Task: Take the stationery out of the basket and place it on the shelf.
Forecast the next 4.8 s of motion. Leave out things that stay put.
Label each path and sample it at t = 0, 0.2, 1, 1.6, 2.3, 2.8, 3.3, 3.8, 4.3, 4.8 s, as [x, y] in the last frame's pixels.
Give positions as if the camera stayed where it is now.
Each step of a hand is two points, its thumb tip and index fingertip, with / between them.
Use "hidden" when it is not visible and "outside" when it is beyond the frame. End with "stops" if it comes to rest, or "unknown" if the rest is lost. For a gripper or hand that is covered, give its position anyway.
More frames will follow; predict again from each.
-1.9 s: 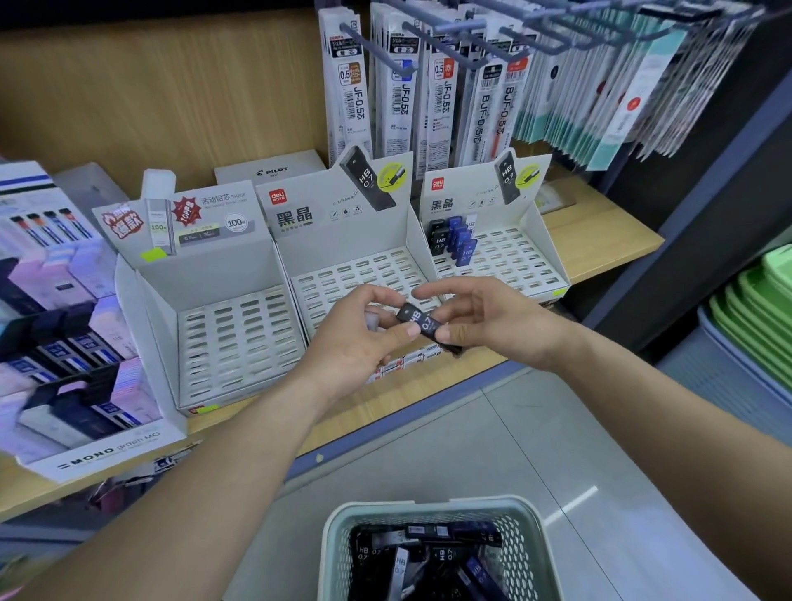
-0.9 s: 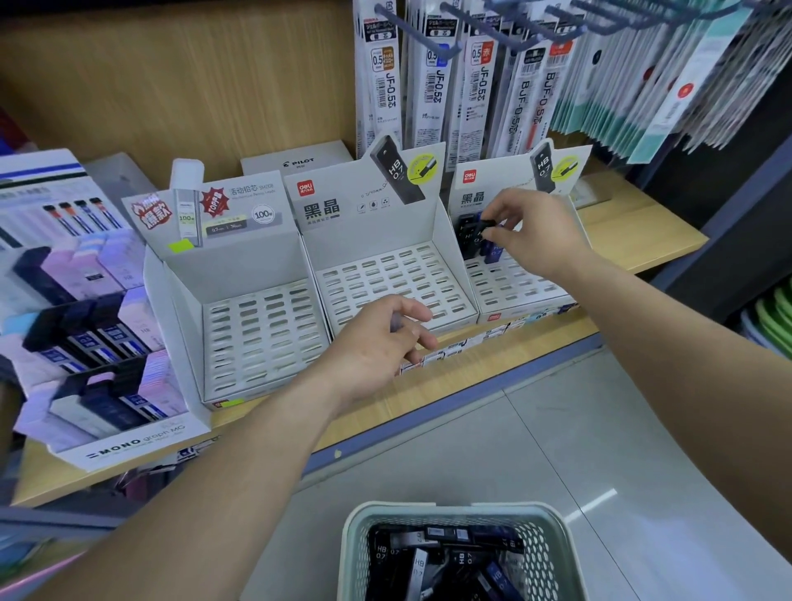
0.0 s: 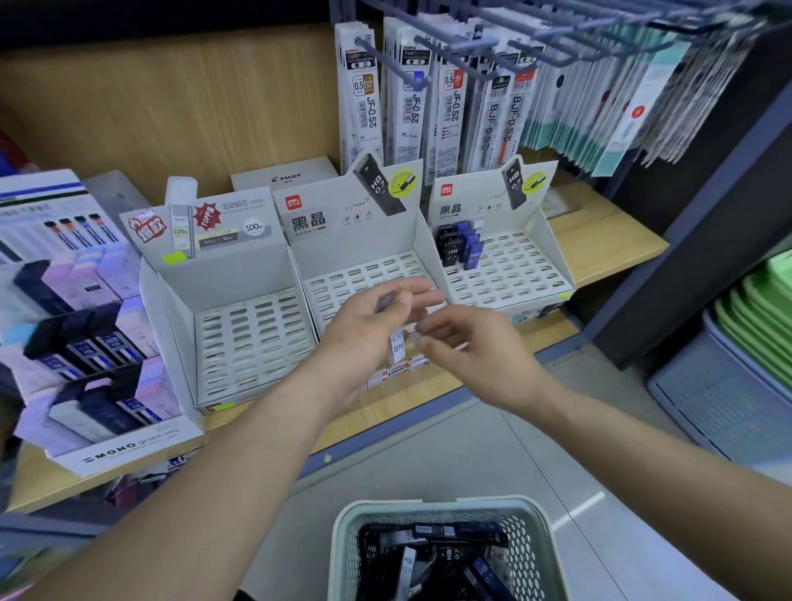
clear pencil lead case: [394, 332] [410, 329] [498, 260] [487, 238] [478, 232] stops
pale green plastic basket: [448, 555] [448, 555] [448, 555] [448, 555] [448, 555] [448, 555] [431, 574] [428, 573] [426, 586] [429, 591]
left hand: [406, 291]/[432, 286] [423, 290]/[446, 279] [451, 336]/[443, 306] [437, 345]/[427, 310] [431, 357]/[424, 329] [443, 561]/[435, 522] outside/[452, 579] outside/[459, 585] outside outside/[454, 573]
right hand: [417, 342]/[418, 340] [410, 349]/[415, 341] [518, 245]/[516, 235] [503, 229]/[495, 223] [520, 292]/[520, 279] [541, 529]/[548, 494] [544, 557]/[542, 551] [546, 557]/[549, 568] [539, 555]/[543, 571] [538, 555]/[545, 573]

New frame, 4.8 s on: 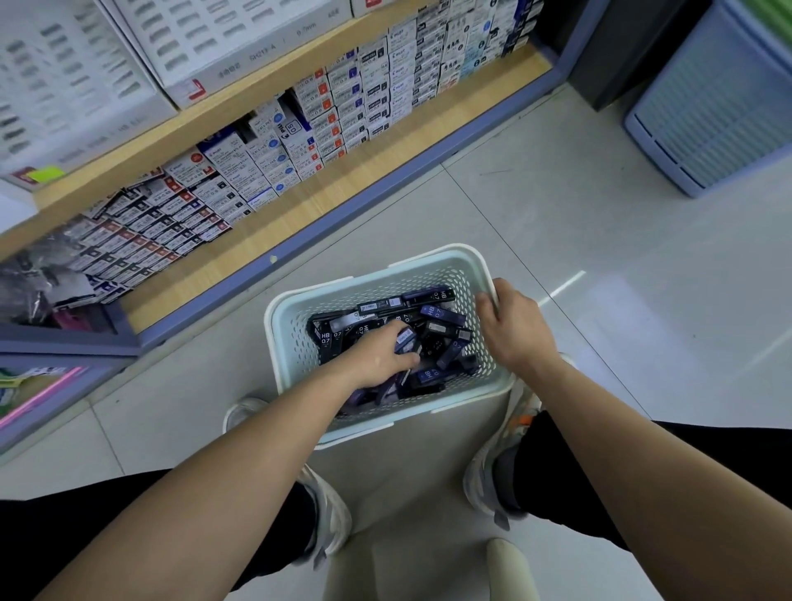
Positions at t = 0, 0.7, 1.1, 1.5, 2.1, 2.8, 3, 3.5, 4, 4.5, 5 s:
bunch of pencil lead cases: [401, 351] [387, 276] [391, 288] [400, 297] [391, 286] [380, 276] [373, 264] [269, 170] [228, 57] outside outside
blue pencil lead case: hidden hidden hidden hidden hidden [437, 315] [458, 279] [478, 141] [419, 21] outside outside
left hand: [419, 356]/[409, 327] [404, 245]/[391, 240] [404, 251]/[394, 249] [415, 266]/[405, 260] [407, 250]/[395, 252] [394, 242]/[379, 239] [394, 221]/[382, 220] [320, 83]/[292, 46] outside outside outside
right hand: [481, 291]/[489, 306] [396, 300]/[412, 295] [416, 323]/[416, 304] [429, 293]/[440, 280] [408, 305]/[424, 310] [435, 313]/[429, 302] [449, 268]/[428, 267] [456, 84]/[388, 85] [425, 11]/[406, 11] outside outside

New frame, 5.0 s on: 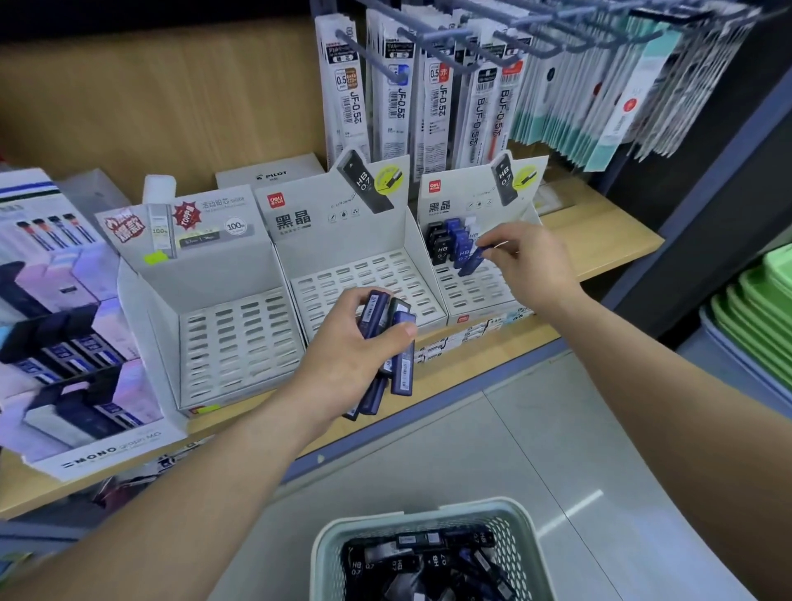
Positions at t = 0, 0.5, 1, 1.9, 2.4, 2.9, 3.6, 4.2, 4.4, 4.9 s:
bunch of pencil lead cases: [385, 347] [383, 340] [376, 326] [384, 332] [377, 329] [379, 336] [381, 331] [381, 334] [384, 334] [375, 335]
blue pencil lead case: hidden hidden [405, 315] [452, 305] [476, 307] [480, 264] [475, 265] [469, 265] stops
black pencil lead case: hidden hidden hidden hidden hidden hidden hidden [442, 303] [444, 302] [473, 268]
left hand: [413, 319]/[395, 293] [407, 308]/[387, 284] [406, 284]/[384, 270] [418, 307]/[397, 285] [411, 303]/[389, 281] [411, 316]/[392, 290] [421, 310]/[395, 285] [426, 307]/[408, 289] [432, 316]/[412, 293] [413, 325]/[396, 293]
right hand: [490, 250]/[479, 246] [470, 250]/[463, 236] [402, 344]/[412, 310] [462, 304]/[465, 282] [472, 306]/[468, 274] [489, 258]/[488, 248] [448, 263]/[442, 267] [458, 283]/[459, 275] [460, 284]/[468, 277] [488, 258]/[494, 242]

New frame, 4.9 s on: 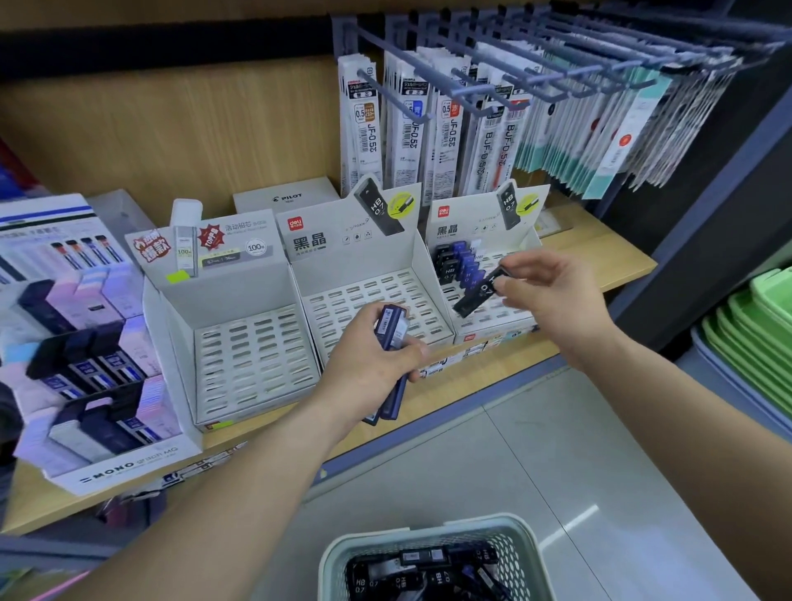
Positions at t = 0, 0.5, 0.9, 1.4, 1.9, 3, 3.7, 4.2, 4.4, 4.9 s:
bunch of pencil lead cases: [390, 354] [373, 350] [365, 345] [384, 334] [381, 335] [396, 344] [383, 337] [383, 314] [378, 314] [402, 324]
black pencil lead case: [483, 291] [459, 276] [452, 276] stops
blue pencil lead case: hidden hidden hidden [408, 363] [430, 348] [495, 297] [485, 302] stops
black pencil lead case: hidden hidden hidden hidden hidden hidden hidden [402, 365] [410, 366] [461, 337]
left hand: [426, 345]/[410, 314] [409, 330]/[390, 311] [399, 319]/[384, 303] [415, 308]/[395, 290] [416, 315]/[398, 293] [432, 331]/[422, 312] [419, 317]/[403, 305] [417, 295]/[398, 295] [412, 298]/[390, 300] [439, 317]/[418, 318]
right hand: [496, 282]/[502, 267] [471, 270]/[464, 264] [459, 274]/[450, 267] [406, 366]/[432, 347] [426, 372]/[432, 340] [507, 290]/[511, 283] [490, 300]/[486, 297] [406, 372]/[420, 357] [417, 368]/[413, 353] [468, 341]/[467, 329]

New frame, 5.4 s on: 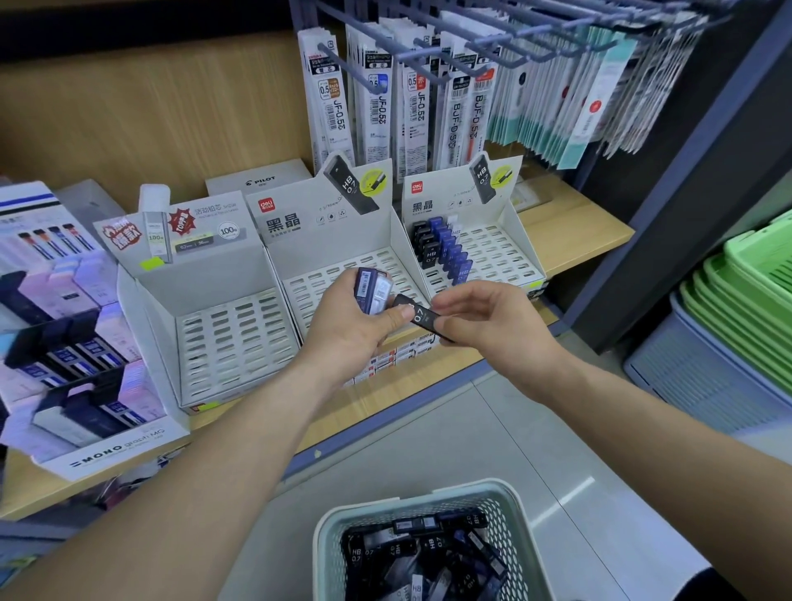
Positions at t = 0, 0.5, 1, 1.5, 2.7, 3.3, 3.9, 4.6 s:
bunch of pencil lead cases: [372, 296] [374, 300] [367, 307] [364, 307] [391, 308] [391, 315] stops
black pencil lead case: [424, 318] [438, 330] [443, 258] [439, 259] [432, 262] stops
clear pencil lead case: hidden hidden hidden hidden [426, 300] [468, 294] [468, 229] [458, 233]
left hand: [410, 305]/[389, 285] [395, 292]/[397, 297] [384, 303]/[383, 294] [380, 302]/[382, 297] [412, 310]/[411, 304] [410, 317]/[407, 314] [405, 318]/[409, 314] [405, 318]/[405, 301]
right hand: [436, 324]/[432, 307] [437, 329]/[434, 298] [454, 251]/[456, 244] [441, 252]/[435, 247] [434, 285]/[431, 282] [481, 278]/[481, 266] [475, 224]/[472, 218] [463, 228]/[457, 228]

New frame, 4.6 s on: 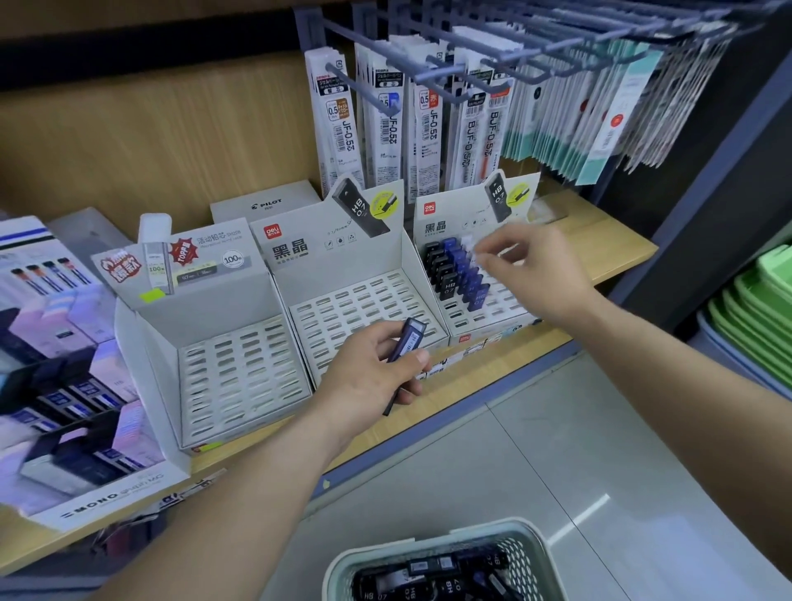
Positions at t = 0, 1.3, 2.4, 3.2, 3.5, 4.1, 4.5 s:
blue pencil lead case: hidden [449, 342] [497, 300] [486, 308] [480, 302] stops
black pencil lead case: hidden [405, 331] [415, 345] [417, 344] [426, 351] [420, 327] [307, 278]
left hand: [421, 351]/[420, 331] [433, 345]/[423, 322] [413, 357]/[423, 341] [414, 356]/[426, 341] [433, 359]/[442, 340] [396, 358]/[396, 338] [286, 378]/[278, 344]
right hand: [481, 252]/[475, 252] [475, 357]/[469, 334] [510, 291]/[503, 279] [498, 299]/[487, 282] [430, 321]/[446, 334] [433, 304]/[434, 286] [325, 265]/[318, 257]

